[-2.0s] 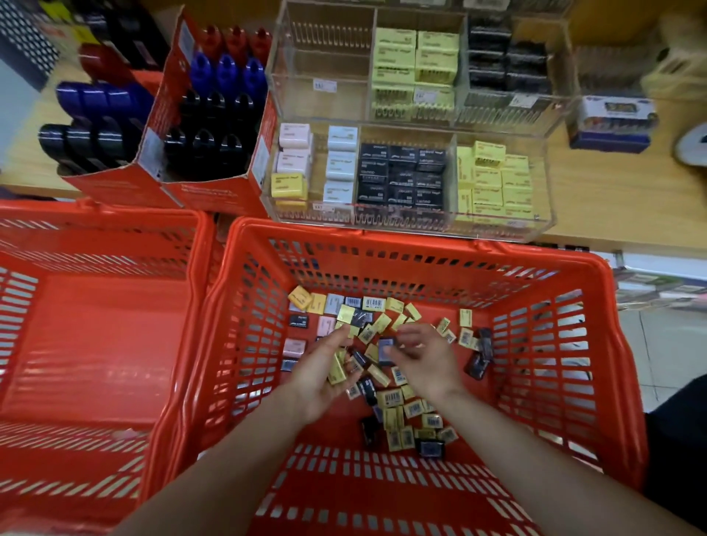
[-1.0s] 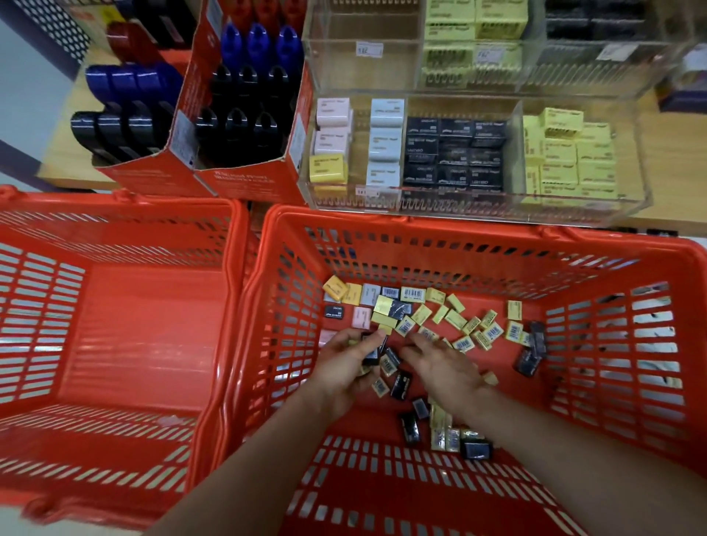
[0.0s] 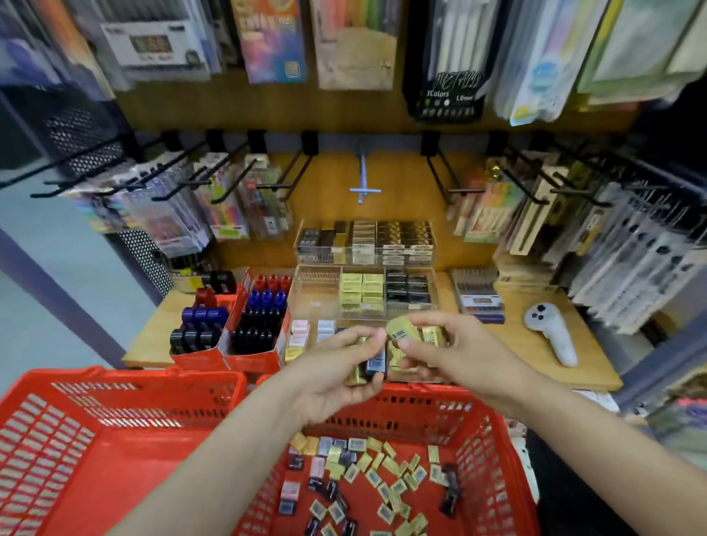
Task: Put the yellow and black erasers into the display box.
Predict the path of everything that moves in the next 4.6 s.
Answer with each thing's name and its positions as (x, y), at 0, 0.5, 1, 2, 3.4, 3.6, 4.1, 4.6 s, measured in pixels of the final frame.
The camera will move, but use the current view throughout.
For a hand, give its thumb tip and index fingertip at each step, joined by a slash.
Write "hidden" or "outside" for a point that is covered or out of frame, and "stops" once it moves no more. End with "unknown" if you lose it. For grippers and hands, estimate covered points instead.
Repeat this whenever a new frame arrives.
yellow eraser: (402, 332) (409, 297) (390, 294) (389, 307) (342, 296) (350, 294) (319, 283) (310, 283)
yellow eraser: (432, 335) (448, 303) (431, 300) (415, 310) (425, 294) (419, 290) (350, 271) (348, 272)
black eraser: (376, 361) (378, 327) (368, 325) (369, 335) (364, 294) (372, 297) (335, 285) (328, 284)
yellow eraser: (357, 376) (358, 340) (350, 333) hidden hidden hidden (312, 290) (303, 290)
left hand: (392, 336)/(395, 338) (390, 292)/(398, 308) (384, 299)/(385, 302) (382, 302)/(387, 316) (370, 298)/(366, 278) (379, 296)/(383, 281) (342, 294)/(336, 266) (334, 293)/(324, 266)
right hand: (396, 342)/(390, 327) (411, 311)/(410, 275) (393, 303)/(398, 276) (383, 320)/(388, 302) (420, 312)/(417, 289) (416, 304)/(415, 282) (348, 271)/(356, 260) (349, 267)/(355, 257)

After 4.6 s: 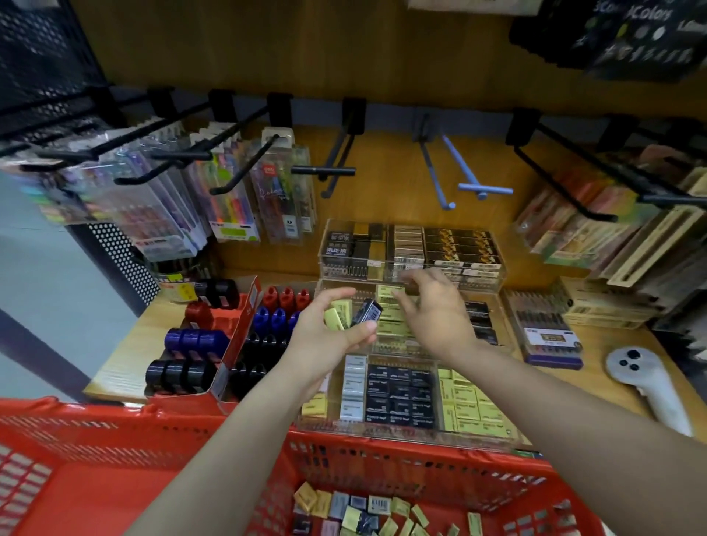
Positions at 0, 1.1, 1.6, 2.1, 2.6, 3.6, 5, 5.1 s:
yellow eraser: (342, 311) (400, 318) (415, 317) (430, 310) (436, 315) (418, 295) stops
black eraser: (368, 314) (483, 301) hidden hidden hidden hidden hidden hidden
yellow eraser: (333, 320) (383, 323) (390, 319) (376, 306) (381, 321) (366, 309) (393, 305) (393, 306)
left hand: (377, 327)/(363, 288) (416, 335)/(419, 304) (415, 331)/(409, 305) (413, 313)/(407, 296) (417, 326)/(415, 322) (373, 315)/(367, 303) (407, 348)/(398, 321) (405, 350)/(398, 322)
right hand: (392, 288)/(399, 274) (485, 307)/(485, 294) (461, 304)/(457, 288) (430, 323)/(429, 294) (442, 324)/(431, 298) (411, 297)/(417, 288) (421, 321)/(414, 296) (421, 323)/(415, 295)

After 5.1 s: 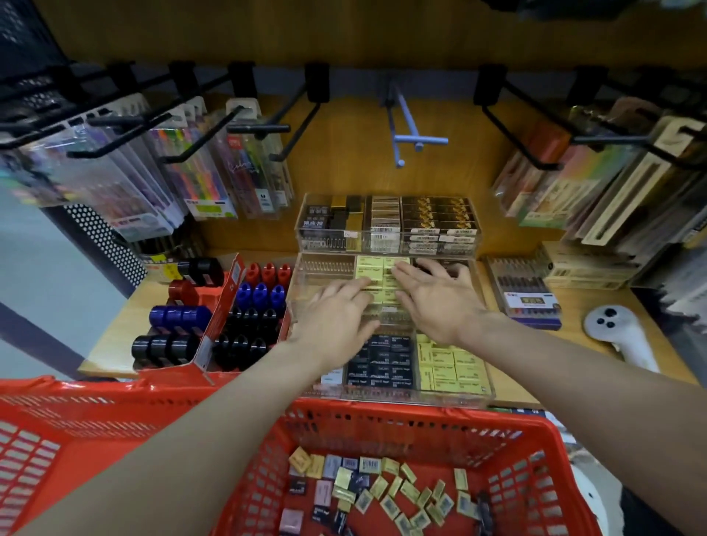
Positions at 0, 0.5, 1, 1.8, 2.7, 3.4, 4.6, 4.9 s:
bunch of black erasers: hidden hidden hidden hidden hidden outside (304, 533) outside
left hand: (380, 316)/(375, 291) outside outside outside outside (315, 519)/outside (315, 491)/(319, 497) (313, 501)/(313, 507)
right hand: (397, 291)/(392, 265) (446, 528)/(438, 514) outside outside outside/(353, 525) outside (342, 512)/(337, 463) (349, 512)/(343, 476)

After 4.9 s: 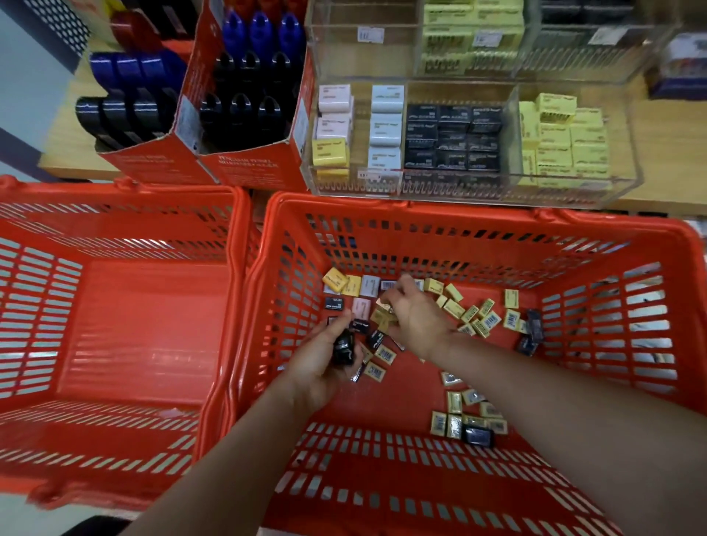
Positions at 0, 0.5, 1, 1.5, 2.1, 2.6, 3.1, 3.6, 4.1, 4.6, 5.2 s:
gold eraser: hidden hidden (403, 279) hidden hidden hidden hidden outside outside stops
black and gold eraser: hidden hidden (424, 288) outside hidden hidden outside outside outside outside outside
bunch of black erasers: (344, 348) (346, 340) (350, 322) (525, 144) outside hidden outside outside outside outside outside
left hand: (355, 314)/(355, 320) (359, 305)/(358, 313) (369, 284)/(366, 294) outside/(599, 18) unknown
right hand: (390, 325)/(383, 294) (383, 331)/(383, 293) (389, 303)/(401, 274) outside unknown

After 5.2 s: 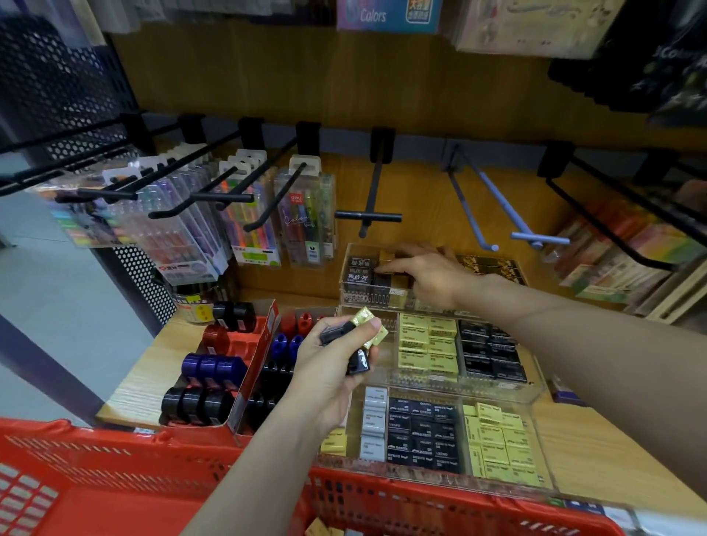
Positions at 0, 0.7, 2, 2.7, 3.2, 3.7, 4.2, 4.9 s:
black and gold eraser: (400, 281) hidden (404, 262) (402, 263) (403, 258) (404, 253) (399, 256) (404, 266)
yellow eraser: (377, 334) (375, 335) (379, 339) (378, 339) (366, 312) (370, 318) stops
yellow eraser: (362, 318) (361, 319) (365, 322) (364, 323) (352, 300) stops
bunch of black erasers: (349, 348) (348, 349) (353, 354) (354, 353) (346, 331) (349, 336) stops
left hand: (380, 327)/(364, 321) (378, 328)/(361, 323) (384, 332)/(367, 328) (383, 332)/(368, 329) (367, 302)/(357, 304) (369, 309)/(357, 308) (374, 308)/(362, 307) (376, 304)/(361, 302)
right hand: (418, 281)/(371, 263) (395, 284)/(366, 267) (410, 265)/(403, 255) (404, 262)/(385, 248) unknown

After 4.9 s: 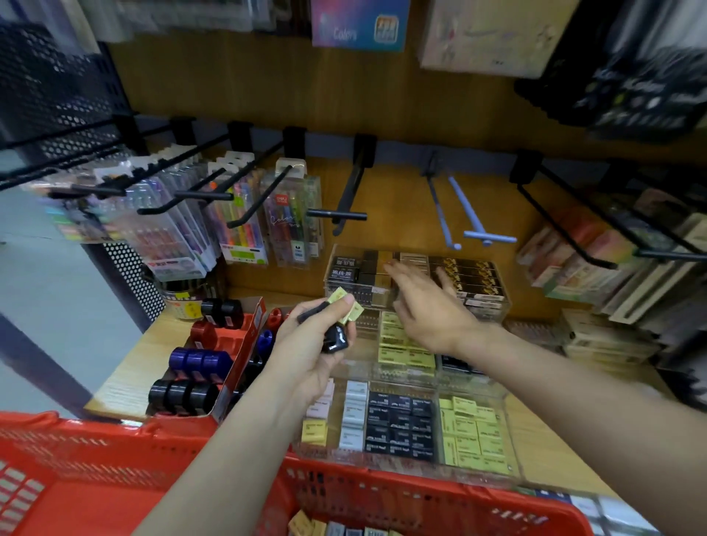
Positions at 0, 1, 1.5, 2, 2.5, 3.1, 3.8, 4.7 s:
yellow eraser: (351, 312) (457, 355) (424, 337) (427, 350) stops
yellow eraser: (337, 296) (382, 371) (363, 352) (403, 386) (500, 433) (472, 447) (458, 455) (458, 455)
bunch of black erasers: (329, 332) (363, 411) (348, 397) (371, 427) (399, 461) (379, 439) (376, 440) (393, 442)
left hand: (354, 299)/(342, 299) (391, 357)/(377, 371) (374, 344)/(364, 356) (416, 371)/(395, 383) (448, 409)/(428, 417) (416, 383)/(399, 401) (416, 381)/(399, 399) (392, 372)/(417, 411)
right hand: (390, 300)/(384, 267) (464, 350)/(467, 337) (421, 339)/(428, 326) (427, 392)/(413, 321) (484, 443)/(475, 403) (456, 451)/(473, 448) (464, 433)/(452, 407) (456, 423)/(443, 401)

